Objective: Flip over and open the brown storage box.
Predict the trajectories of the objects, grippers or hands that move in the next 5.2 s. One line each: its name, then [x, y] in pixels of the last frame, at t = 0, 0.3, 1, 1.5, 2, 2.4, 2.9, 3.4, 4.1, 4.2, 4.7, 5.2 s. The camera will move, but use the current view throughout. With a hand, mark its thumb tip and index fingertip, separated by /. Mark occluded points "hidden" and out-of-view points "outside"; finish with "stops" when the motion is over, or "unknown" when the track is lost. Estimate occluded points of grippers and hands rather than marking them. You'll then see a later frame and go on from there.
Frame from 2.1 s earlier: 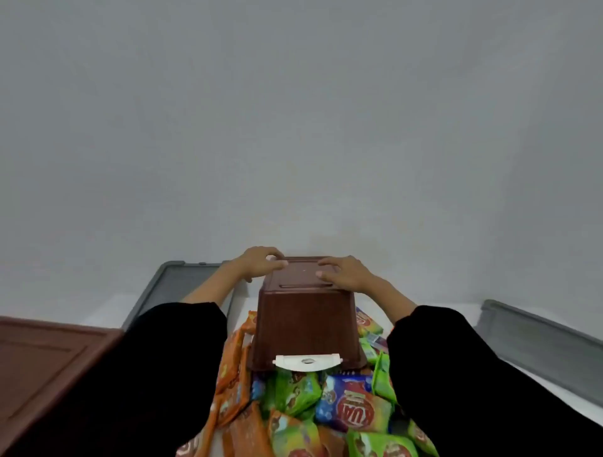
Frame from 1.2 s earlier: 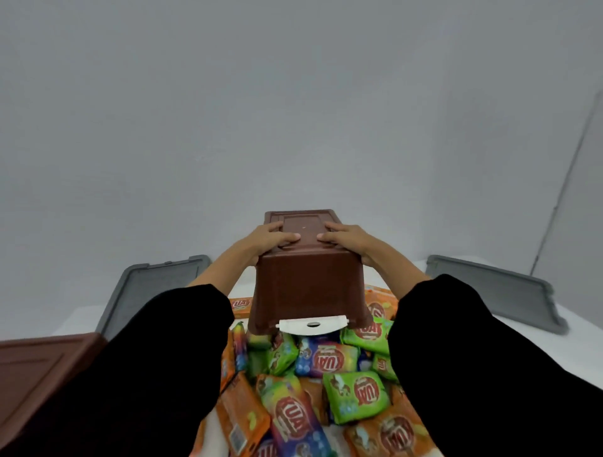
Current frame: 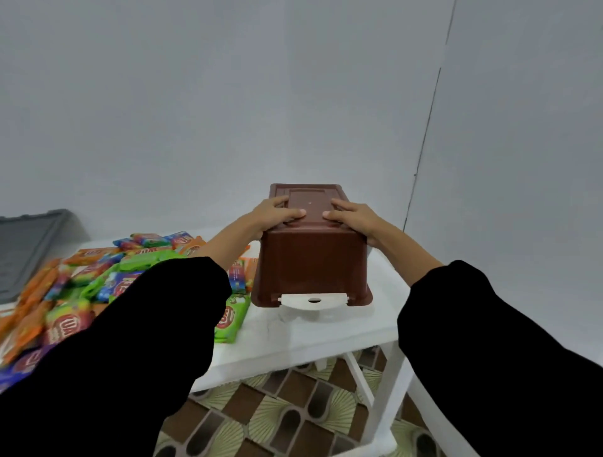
brown storage box: [311, 247] [323, 261] [333, 282] [326, 281] [317, 273] [318, 272] [322, 262] [321, 242] [329, 239] [328, 238] [323, 240] [321, 249]
left hand: [306, 210]/[289, 196] [326, 226]/[304, 212] [344, 234]/[322, 216] [322, 226]/[310, 213] [305, 242]/[285, 225] [312, 235]/[297, 225] [329, 271]/[304, 234] [320, 208]/[295, 185] [290, 221]/[266, 198] [294, 220]/[272, 196] [296, 239]/[277, 207] [296, 217]/[266, 193]
right hand: [320, 214]/[328, 199] [339, 229]/[343, 212] [366, 249]/[367, 228] [365, 247]/[370, 230] [360, 220]/[352, 211] [363, 233]/[361, 219] [373, 252]/[395, 217] [369, 203]/[369, 186] [423, 211]/[438, 187] [418, 209]/[428, 185] [379, 233]/[395, 205] [374, 208]/[382, 189]

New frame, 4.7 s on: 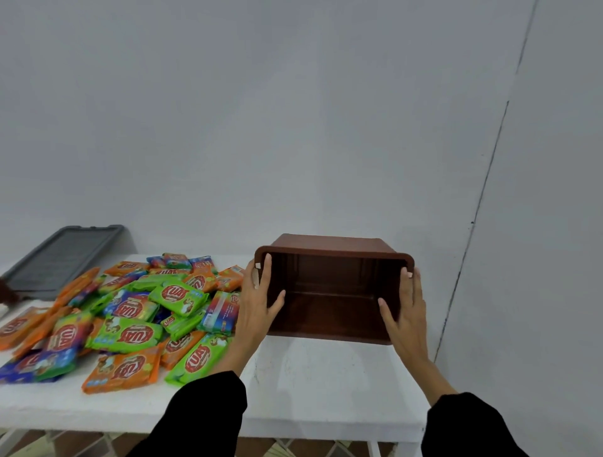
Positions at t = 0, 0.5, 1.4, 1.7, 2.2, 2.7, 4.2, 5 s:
brown storage box: [334, 287] [332, 297] [331, 347] [329, 342] stops
gray box lid: [345, 269] [345, 269] [345, 269] [345, 269] [345, 269] [337, 256] [321, 213] [320, 218]
left hand: [284, 286]/[265, 250] [289, 263]/[265, 232] [282, 312]/[268, 272] [288, 292]/[269, 269] [302, 258]/[296, 249] [309, 272]/[297, 264] [304, 222]/[293, 192] [305, 240]/[292, 206]
right hand: [383, 295]/[407, 263] [382, 263]/[399, 240] [384, 322]/[393, 283] [379, 307]/[391, 276] [362, 263]/[367, 243] [350, 264]/[351, 251] [335, 227]/[350, 199] [334, 232]/[346, 202]

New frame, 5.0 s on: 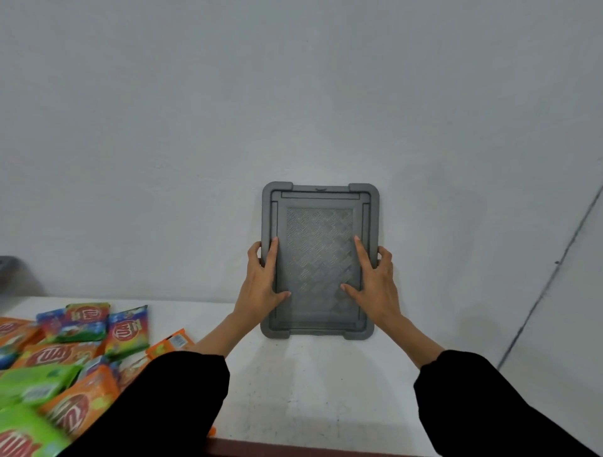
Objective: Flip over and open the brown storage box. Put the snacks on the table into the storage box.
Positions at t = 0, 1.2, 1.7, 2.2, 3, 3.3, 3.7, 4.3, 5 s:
green snack packet: [24, 438] [24, 438] outside [91, 397] outside outside outside hidden hidden
orange snack packet: [78, 405] [78, 405] [78, 405] [78, 405] [78, 405] [78, 405] [78, 405] [78, 405] [70, 420]
left hand: [292, 292]/[272, 236] outside outside outside outside outside outside/[289, 440] outside outside
right hand: [341, 281]/[363, 232] outside outside [82, 437]/[71, 339] outside outside outside/[332, 441] [22, 446]/[18, 396] [58, 451]/[2, 418]

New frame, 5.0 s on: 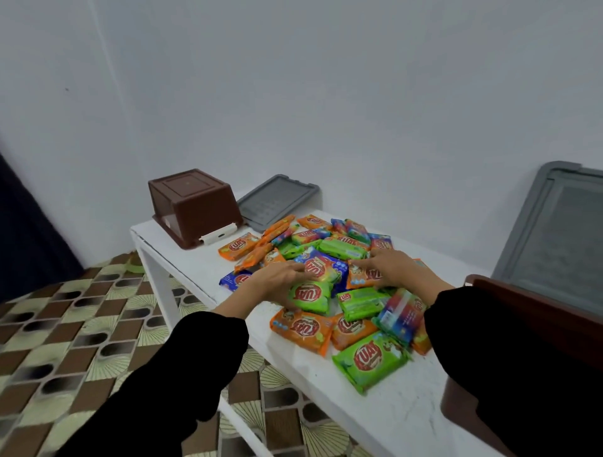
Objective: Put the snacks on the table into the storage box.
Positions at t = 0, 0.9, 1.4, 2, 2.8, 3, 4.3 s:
green snack packet: [303, 294] [532, 314] [516, 362] [518, 365] hidden hidden [514, 372]
orange snack packet: [369, 274] outside outside outside hidden hidden outside
orange snack packet: [271, 261] [271, 261] [271, 261] [271, 261] [271, 261] [279, 272] [432, 251]
green snack packet: [364, 302] [364, 302] [364, 302] [364, 302] [364, 302] [361, 302] [544, 268]
left hand: [302, 308]/[316, 275] [535, 342]/[528, 295] [513, 381]/[513, 341] [515, 383]/[524, 349] [310, 252]/[326, 249] [264, 279]/[288, 255] [421, 269]/[423, 230]
right hand: [371, 283]/[349, 255] outside outside/[584, 370] outside/[578, 366] [384, 281]/[374, 252] [365, 309]/[342, 276] [510, 278]/[501, 229]

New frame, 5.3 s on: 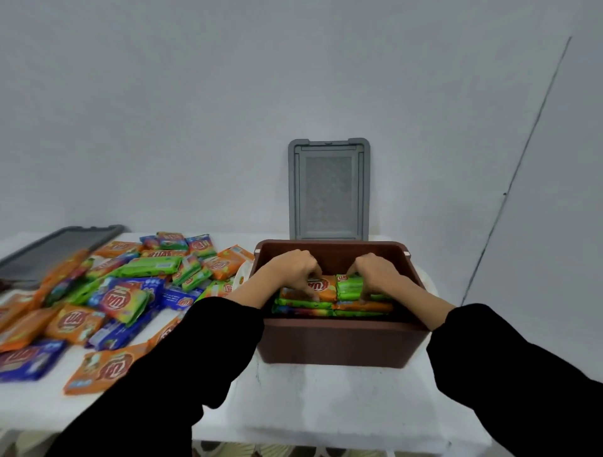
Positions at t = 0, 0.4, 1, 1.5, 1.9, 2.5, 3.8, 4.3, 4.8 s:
orange snack packet: [313, 287] [300, 296] stops
orange snack packet: [106, 369] [108, 370] [112, 372] [107, 379] [83, 386] [76, 283] [311, 282] [306, 285] [306, 285]
green snack packet: [193, 359] [193, 359] [190, 363] [190, 364] [187, 372] [184, 241] [360, 281] stops
left hand: [320, 298]/[320, 275] [235, 246]/[235, 242] [130, 392]/[137, 342] [130, 390]/[136, 345] [112, 395]/[118, 350] [104, 299]/[111, 253] [311, 292]/[327, 272] [256, 245]/[263, 243] [93, 314]/[95, 292]
right hand: [358, 302]/[347, 273] [262, 247]/[260, 232] [193, 374]/[157, 353] [196, 377]/[157, 359] [172, 402]/[147, 368] [162, 258]/[158, 221] [354, 299]/[346, 264] [275, 255]/[271, 242] [163, 329]/[136, 309]

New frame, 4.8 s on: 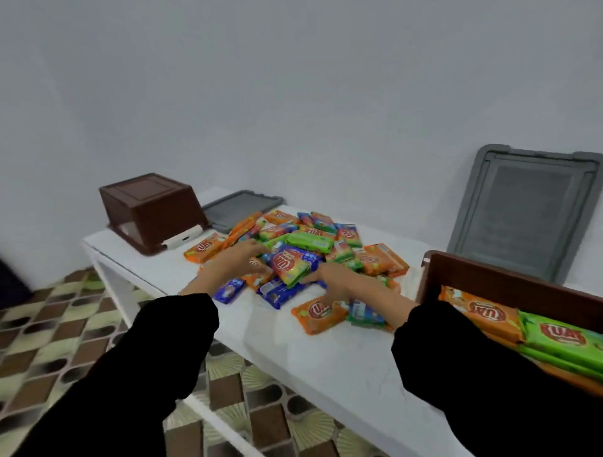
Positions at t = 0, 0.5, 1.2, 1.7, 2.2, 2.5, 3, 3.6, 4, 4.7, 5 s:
orange snack packet: [258, 274] [253, 272] [264, 247] [418, 247] [486, 312] [485, 302] [482, 302] [483, 305] [477, 299] stops
orange snack packet: [320, 313] [316, 310] [340, 252] [511, 258] [559, 328] [550, 325] [545, 324] [534, 323] [544, 327] [544, 327] hidden
left hand: [269, 269]/[271, 251] [253, 285]/[268, 256] [272, 265]/[279, 232] [417, 267]/[428, 228] [485, 328]/[503, 292] [496, 317]/[509, 294] [492, 315]/[501, 296] [472, 324]/[515, 295] [473, 286]/[484, 264] [303, 257]/[280, 235] [303, 262]/[284, 242]
right hand: [319, 302]/[299, 276] [333, 322]/[297, 295] [343, 276]/[329, 234] [506, 280]/[492, 228] [567, 355]/[545, 300] [563, 355]/[544, 301] [555, 341]/[536, 304] [539, 350]/[528, 290] [511, 305]/[513, 274] [325, 256]/[328, 236] [320, 263]/[331, 242]

